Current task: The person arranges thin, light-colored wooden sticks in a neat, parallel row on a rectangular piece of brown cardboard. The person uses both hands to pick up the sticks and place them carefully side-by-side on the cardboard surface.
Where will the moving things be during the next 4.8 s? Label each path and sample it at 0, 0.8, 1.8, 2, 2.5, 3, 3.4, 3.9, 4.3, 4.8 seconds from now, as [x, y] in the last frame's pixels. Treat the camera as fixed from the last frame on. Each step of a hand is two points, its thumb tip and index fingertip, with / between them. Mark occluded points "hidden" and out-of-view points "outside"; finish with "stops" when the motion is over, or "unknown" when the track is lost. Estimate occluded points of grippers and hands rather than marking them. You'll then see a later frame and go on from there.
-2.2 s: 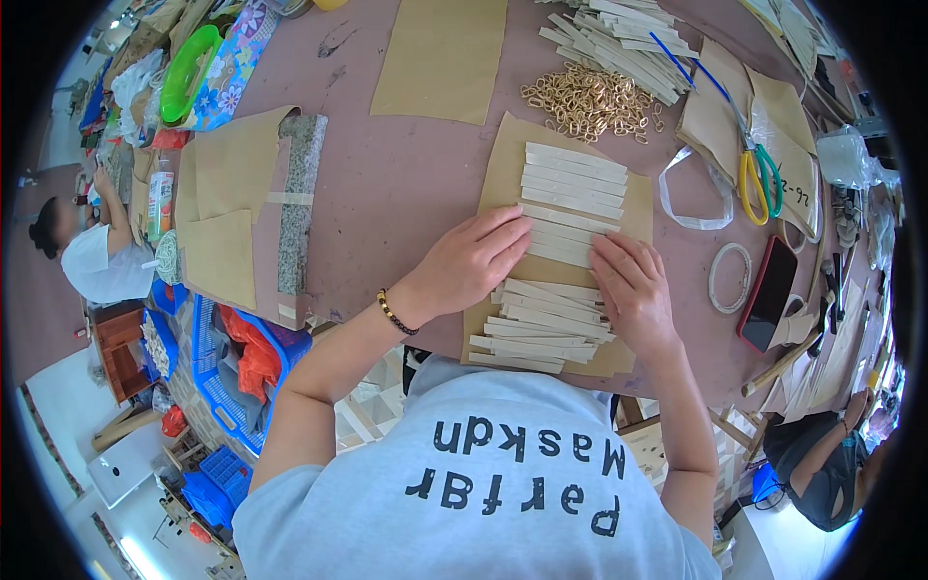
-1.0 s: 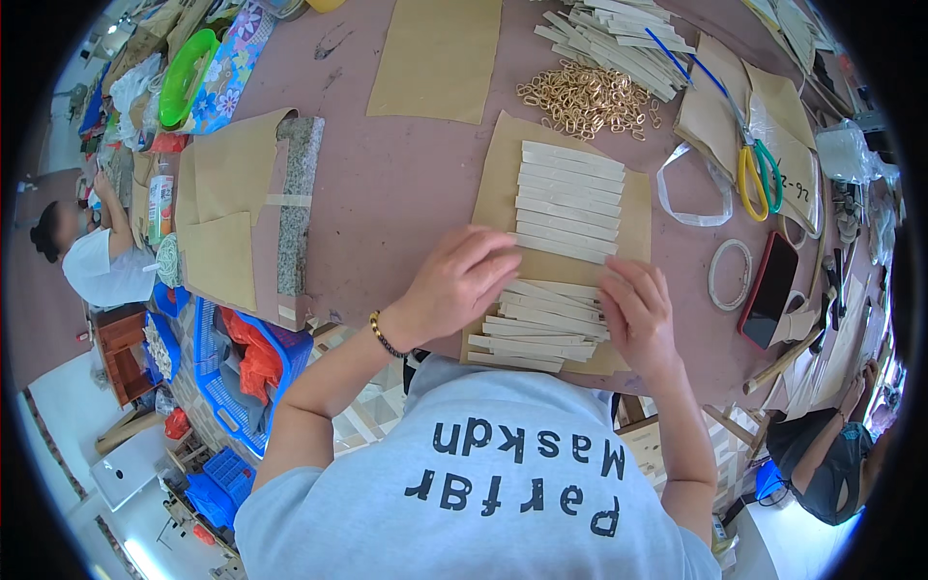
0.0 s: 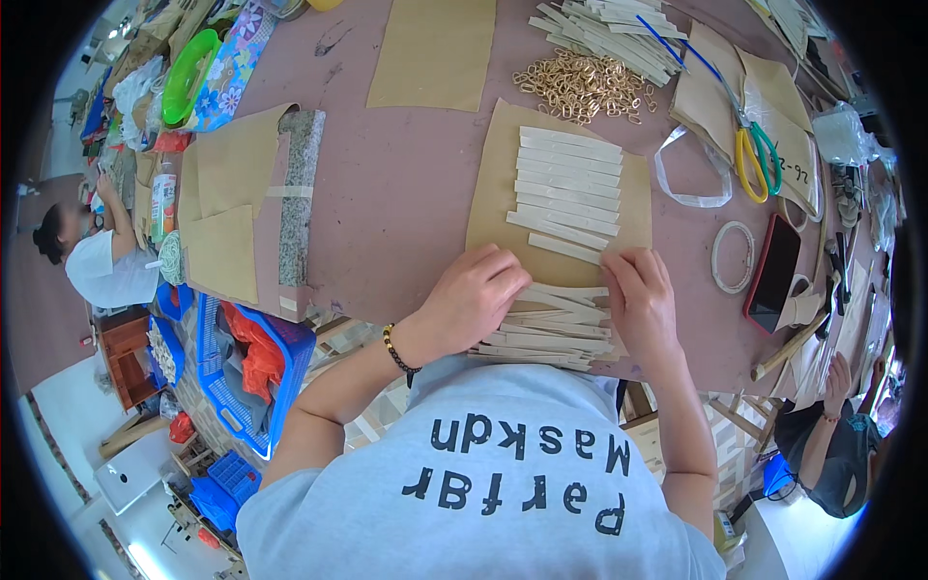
pale wooden stick: hidden [550, 269] [561, 266] [560, 270] [560, 271] [560, 271] [554, 266] [566, 257] stops
left hand: [514, 293]/[521, 286] [510, 283]/[513, 278] [508, 284]/[525, 272] [507, 289]/[523, 279] [516, 259]/[524, 240] [516, 254]/[526, 238] [514, 273]/[523, 260] [521, 289]/[526, 278] [519, 286]/[523, 274] [516, 287]/[523, 267]
right hand: [610, 279]/[608, 261] [577, 305]/[580, 296] [595, 302]/[589, 287] [597, 305]/[592, 288] [615, 289]/[606, 266] [615, 280]/[603, 253] [602, 292]/[597, 276] [589, 304]/[588, 292] [592, 291]/[591, 279] [592, 303]/[590, 289]

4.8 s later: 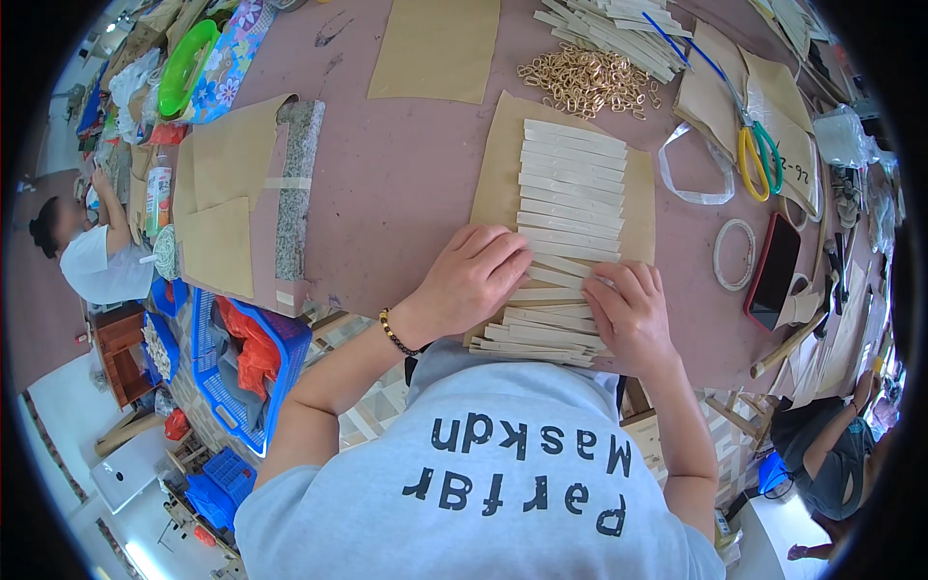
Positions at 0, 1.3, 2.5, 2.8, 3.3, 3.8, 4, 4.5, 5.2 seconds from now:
left hand: [517, 282]/[525, 262] [518, 296]/[525, 284] [524, 284]/[527, 253] [530, 248]/[524, 189] [527, 250]/[526, 191] [519, 260]/[524, 209] [514, 274]/[520, 253] [515, 278]/[518, 261] [557, 231]/[554, 160]
right hand: [594, 299]/[592, 284] [598, 316]/[593, 296] [611, 292]/[617, 269] [613, 278]/[634, 238] [624, 276]/[641, 232] [608, 282]/[616, 244] [595, 286]/[596, 265] [588, 290]/[593, 269] [581, 245]/[608, 185]

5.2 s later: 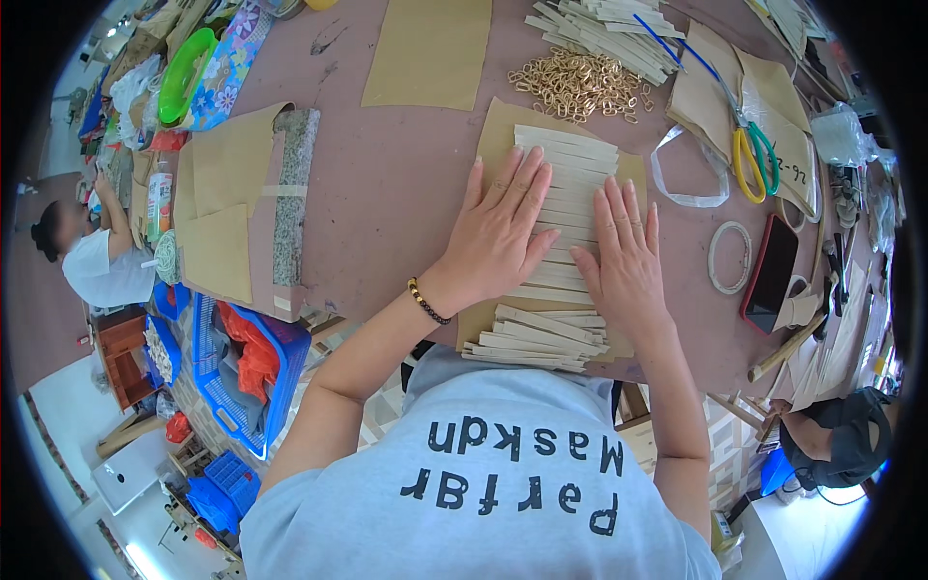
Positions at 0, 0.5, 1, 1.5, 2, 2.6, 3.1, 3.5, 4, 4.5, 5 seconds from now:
bunch of pale wooden sticks: [544, 332] [544, 332] [544, 332] [544, 332] [531, 330] [525, 334] [687, 289] [700, 284] stops
small bunch of pale wooden sticks: hidden hidden hidden hidden [505, 389] [505, 389] [505, 389] [535, 373] [532, 363] [635, 315] [708, 284]
left hand: [549, 237]/[546, 166] [551, 241]/[546, 171] [548, 237]/[538, 164] [541, 221]/[533, 155] [487, 276]/[484, 222] [480, 291]/[476, 244] [504, 363]/[509, 323] [507, 361]/[511, 341] [494, 353]/[501, 328] [495, 345]/[501, 326] [506, 320]/[508, 309]
right hand: [574, 250]/[600, 190] [573, 252]/[597, 198] [578, 238]/[605, 188] [575, 208]/[600, 158] [546, 366]/[544, 328] [550, 353]/[529, 324] [685, 319]/[689, 272] [561, 369]/[557, 341] [535, 365]/[531, 350] [645, 333]/[648, 316] [597, 334]/[601, 324]

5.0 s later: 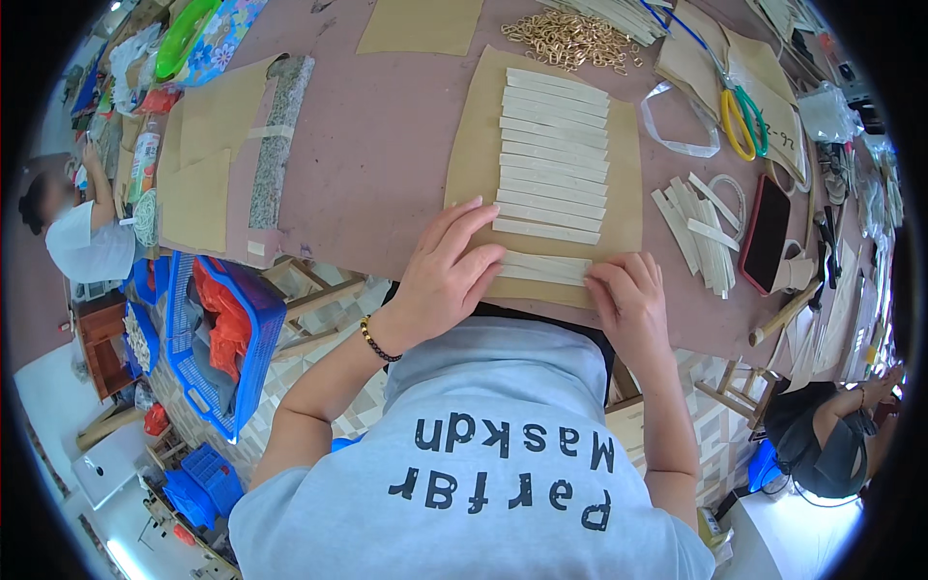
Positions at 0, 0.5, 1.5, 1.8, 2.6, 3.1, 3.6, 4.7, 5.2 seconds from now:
pale wooden stick: [545, 264] [562, 253] [523, 263] [524, 262] [536, 263] [536, 261] [543, 246] stops
few pale wooden sticks: [544, 274] [537, 274] [528, 286] [530, 283] [531, 283] [532, 280] [538, 264] stops
left hand: [493, 268]/[496, 253] [487, 258]/[485, 251] [478, 312]/[491, 298] [481, 305]/[492, 292] [484, 302]/[495, 285] [485, 298]/[495, 281] [489, 284]/[502, 265] [509, 292]/[515, 215] [505, 302]/[500, 221]
right hand: [591, 285]/[596, 272] [606, 285]/[609, 277] [571, 306]/[564, 285] [571, 301]/[566, 278] [576, 317]/[568, 296] [578, 317]/[569, 291] unknown

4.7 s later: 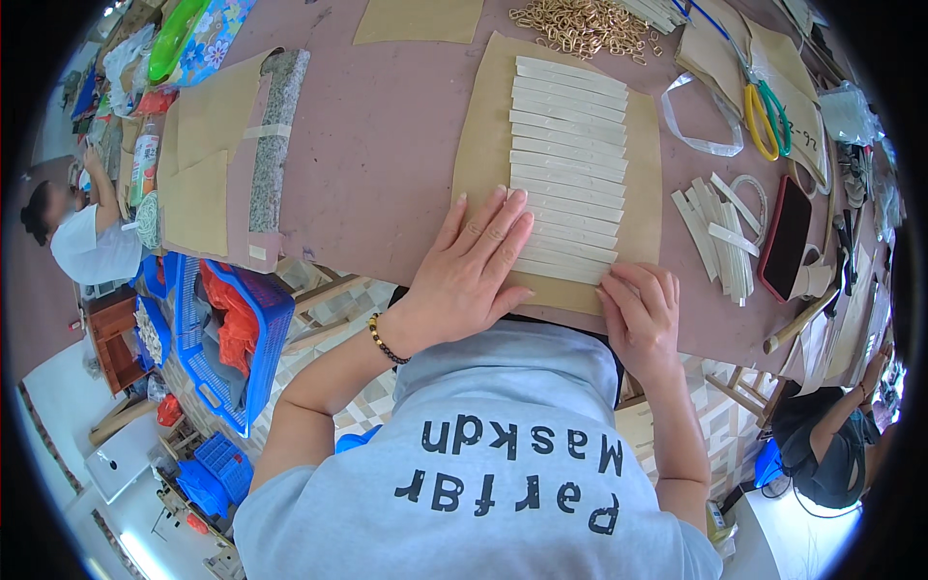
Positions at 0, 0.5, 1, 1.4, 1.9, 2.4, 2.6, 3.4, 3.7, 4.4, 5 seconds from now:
pale wooden stick: [734, 239] [734, 239] [734, 239] [726, 236] [612, 287] [541, 295] [560, 294] [551, 285] stops
left hand: [520, 295]/[528, 215] [515, 310]/[511, 225] [495, 309]/[502, 222] [519, 313]/[519, 235] [506, 306]/[514, 275] [496, 308]/[503, 302] [508, 307]/[506, 298] [495, 290]/[493, 284] [494, 288]/[496, 263] [533, 179]/[521, 107] [547, 172]/[535, 92]
right hand: [605, 293]/[607, 280] [616, 293]/[630, 260] [616, 289]/[646, 242] [719, 247]/[729, 224] [627, 300]/[621, 276] [564, 317]/[559, 301] [597, 312]/[597, 302] [600, 309]/[596, 296] [615, 296]/[619, 289] [599, 192]/[619, 145] [607, 164]/[634, 114]

